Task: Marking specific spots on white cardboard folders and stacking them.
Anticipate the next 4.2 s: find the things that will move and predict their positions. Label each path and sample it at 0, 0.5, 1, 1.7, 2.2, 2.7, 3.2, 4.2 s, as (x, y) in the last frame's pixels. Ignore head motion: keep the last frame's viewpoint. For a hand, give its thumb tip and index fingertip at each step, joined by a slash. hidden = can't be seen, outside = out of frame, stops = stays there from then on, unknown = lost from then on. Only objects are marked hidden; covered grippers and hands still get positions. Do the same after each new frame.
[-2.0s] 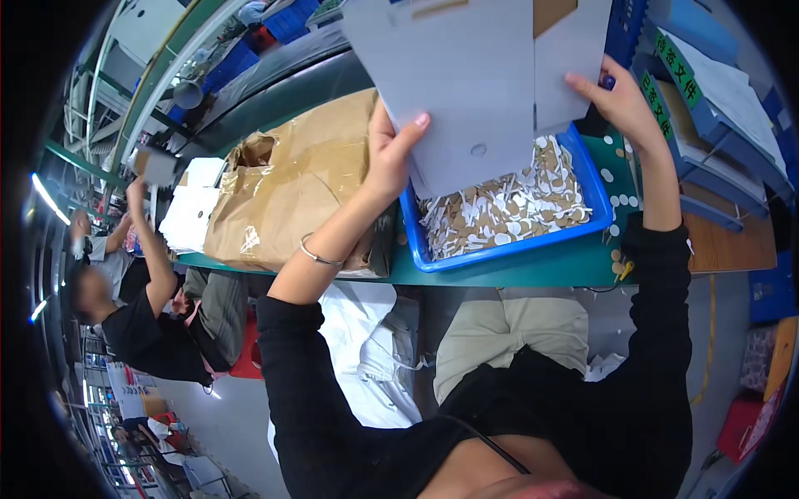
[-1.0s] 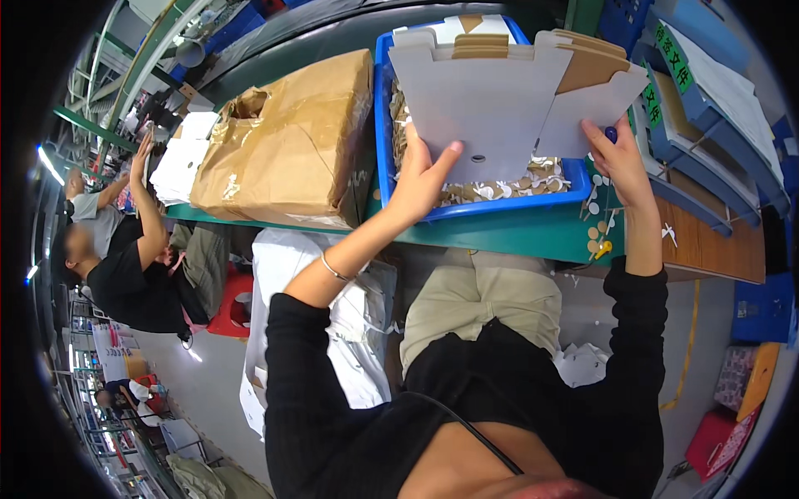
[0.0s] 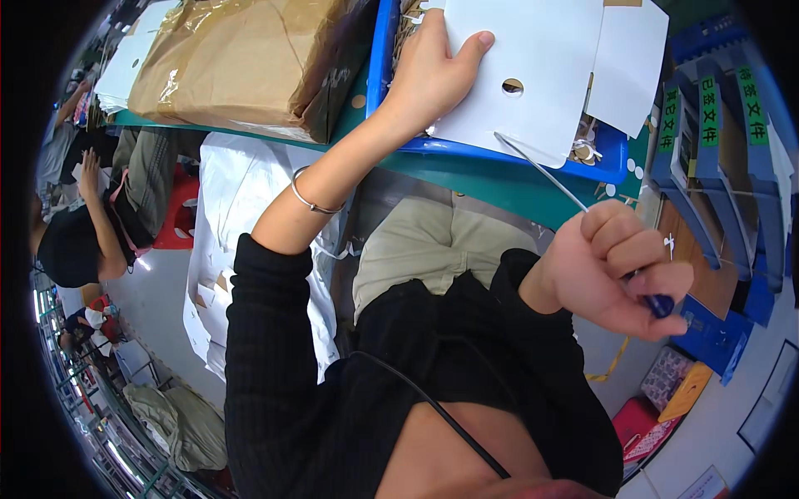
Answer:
stack of white cardboard folders: (537, 65) (548, 58) (567, 47) outside hidden (121, 66) (122, 63) (124, 58)
blue-handled screwdriver: (589, 215) (570, 213) (579, 220) (589, 228) (675, 257) (635, 306) (653, 248) (645, 17)
left hand: (482, 39)/(456, 42) (493, 44)/(467, 36) (470, 12)/outside (500, 32)/outside (135, 20)/(150, 21) (127, 79)/(124, 103) (161, 179)/(162, 174) outside
right hand: (682, 339)/(639, 285) (637, 370)/(595, 305) (711, 356)/(678, 341) (599, 182)/(612, 148) (676, 215)/(679, 179) (675, 285)/(676, 266) (634, 181)/(626, 161) (668, 5)/(625, 14)

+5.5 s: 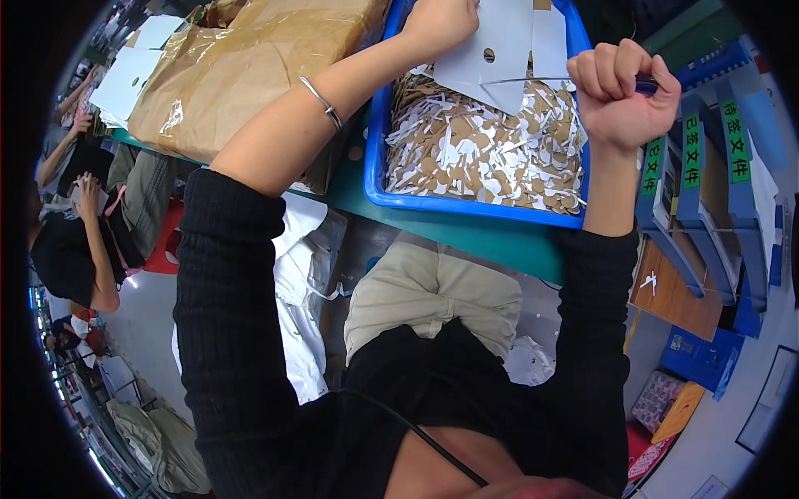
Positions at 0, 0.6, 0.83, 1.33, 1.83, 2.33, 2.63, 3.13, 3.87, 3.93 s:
blue-handled screwdriver: (572, 80) (632, 92) (613, 78) (600, 64) (618, 63) (634, 63) (698, 147) (703, 270) hidden hidden
thin stack of white cardboard folders: (497, 44) outside outside hidden hidden hidden hidden hidden hidden hidden
left hand: (476, 14)/(457, 2) outside outside (138, 181)/(130, 201) (290, 272)/(286, 254) (239, 341)/(240, 329) (235, 357)/(236, 349) (229, 362)/(230, 356) stops
right hand: (653, 69)/(629, 97) (698, 102)/(685, 120) (676, 85)/(666, 104) (664, 64)/(662, 81) (652, 39)/(648, 52) (685, 77)/(677, 92) (708, 193)/(696, 204) (706, 313)/(695, 319) (700, 359)/(692, 359) (700, 363)/(693, 363)

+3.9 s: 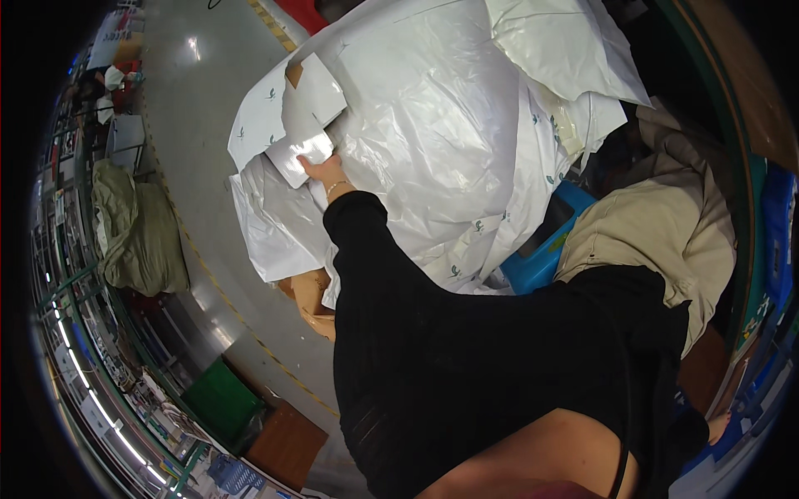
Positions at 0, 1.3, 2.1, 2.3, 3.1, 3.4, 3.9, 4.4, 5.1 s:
thick stack of white cardboard folders: (306, 119) (357, 195) (357, 145) (408, 108) (428, 86) (412, 84) (321, 126) (363, 189) outside
left hand: (298, 155)/(304, 145) (354, 249)/(356, 236) (333, 196)/(313, 192) (381, 143)/(354, 129) (442, 56)/(423, 34) (398, 66)/(381, 55) (283, 166)/(282, 159) (366, 240)/(370, 224) (436, 39)/outside
right hand: (717, 441)/(717, 437) (755, 405)/(759, 398) (762, 385)/(767, 376) unknown

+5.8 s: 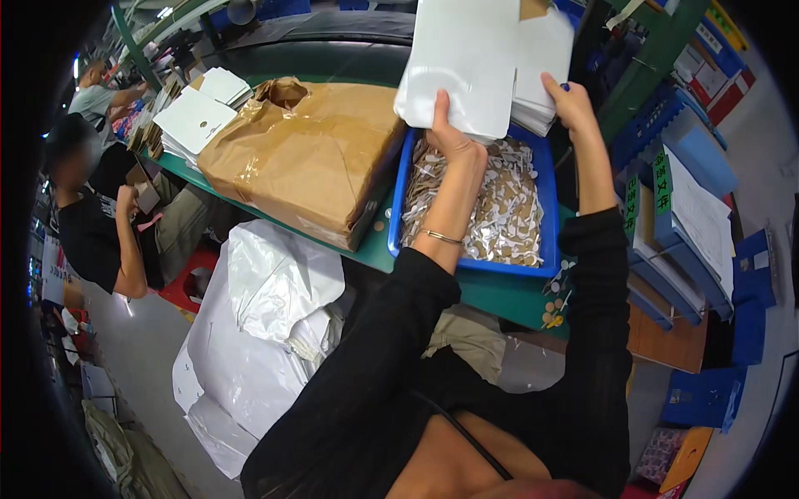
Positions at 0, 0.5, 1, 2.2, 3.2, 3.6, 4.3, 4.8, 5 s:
blue-handled screwdriver: (564, 87) (522, 103) hidden (541, 160) (636, 176) (620, 186) (610, 242) (527, 243) (509, 240)
thick stack of white cardboard folders: (481, 65) (473, 109) (475, 128) (473, 135) (446, 114) stops
stack of white cardboard folders: hidden hidden hidden hidden (521, 130) (529, 153) (502, 178) stops
left hand: (438, 101)/(442, 93) (467, 142)/(471, 151) (453, 111)/(424, 101) (469, 115)/(452, 97) (484, 119)/(462, 81) (490, 156)/(480, 129) (485, 144)/(463, 139) (484, 146)/(466, 138) (486, 148)/(468, 133)
right hand: (540, 78)/(549, 96) (512, 104)/(523, 104) (610, 141)/(601, 110) (531, 158)/(534, 150) (627, 150)/(627, 137) (601, 172)/(603, 164) (682, 269)/(649, 268) (594, 276)/(553, 288) (566, 289)/(528, 294)

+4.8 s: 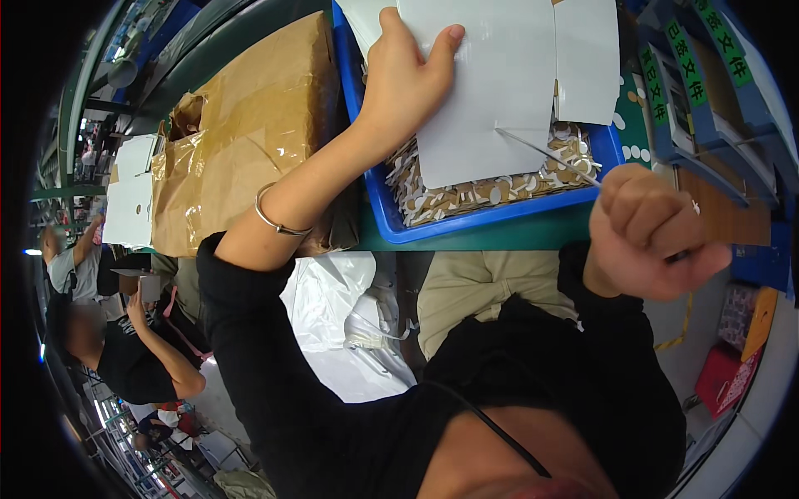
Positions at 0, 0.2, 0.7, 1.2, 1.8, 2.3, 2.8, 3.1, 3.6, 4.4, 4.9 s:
blue-handled screwdriver: (597, 185) (566, 188) (607, 203) (599, 204) (550, 172) (711, 278) (705, 249) (700, 233) (692, 207) (557, 210) (593, 225)
stack of white cardboard folders: (499, 72) (502, 67) (502, 68) (500, 78) (498, 72) (510, 80) (563, 88) (545, 70) (493, 69) (483, 74) (494, 82)
left hand: (452, 30)/(419, 30) (456, 31)/(418, 23) (454, 23)/(416, 16) (455, 29)/(427, 26) (447, 33)/(416, 23) (455, 33)/(426, 40) (463, 22)/(470, 38) outside/(443, 3) (435, 13)/(406, 12) (439, 42)/(406, 39) (420, 36)/(390, 34)
right hand: (724, 257)/(654, 259) (685, 290)/(617, 275) (715, 288)/(650, 282) (709, 281)/(645, 291) (630, 215)/(593, 247) (769, 377)/(729, 374) (562, 177)/(570, 164) (566, 182)/(564, 163) (763, 214)/(743, 247) (643, 291)/(556, 231) (677, 358)/(617, 287)

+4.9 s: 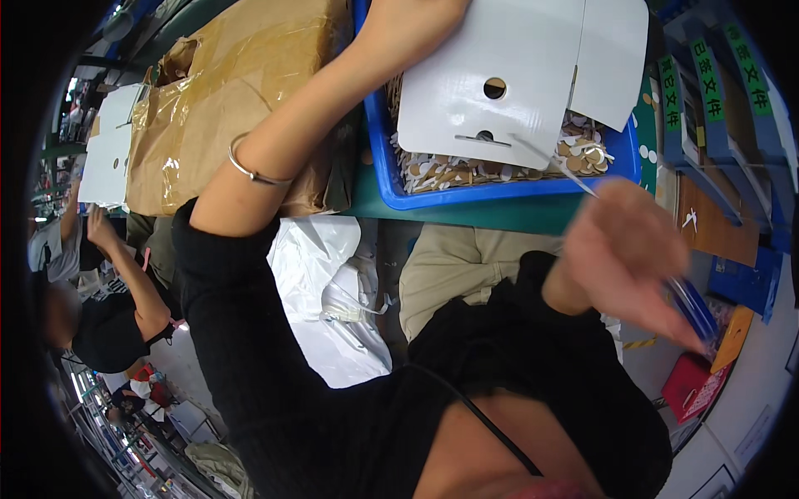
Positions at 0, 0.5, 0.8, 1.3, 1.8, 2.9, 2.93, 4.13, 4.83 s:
blue-handled screwdriver: (612, 212) (681, 280) (688, 286) (687, 258) (679, 249) (518, 30) (521, 31) hidden (707, 114)
stack of white cardboard folders: (514, 56) (499, 2) outside (103, 120) (118, 152) (98, 167) (98, 167) hidden hidden
stack of white cardboard folders: hidden hidden hidden hidden hidden hidden hidden outside (596, 24)
left hand: outside outside outside (74, 153)/(80, 165) (106, 181)/(99, 212) (486, 3)/outside (488, 5)/outside outside (556, 28)/outside
right hand: (681, 354)/(632, 277) (704, 351)/(669, 295) (712, 337)/(676, 295) (716, 321)/(686, 287) (707, 303)/(674, 270) (530, 33)/(523, 3) (532, 35)/(524, 5) outside (705, 80)/(695, 67)

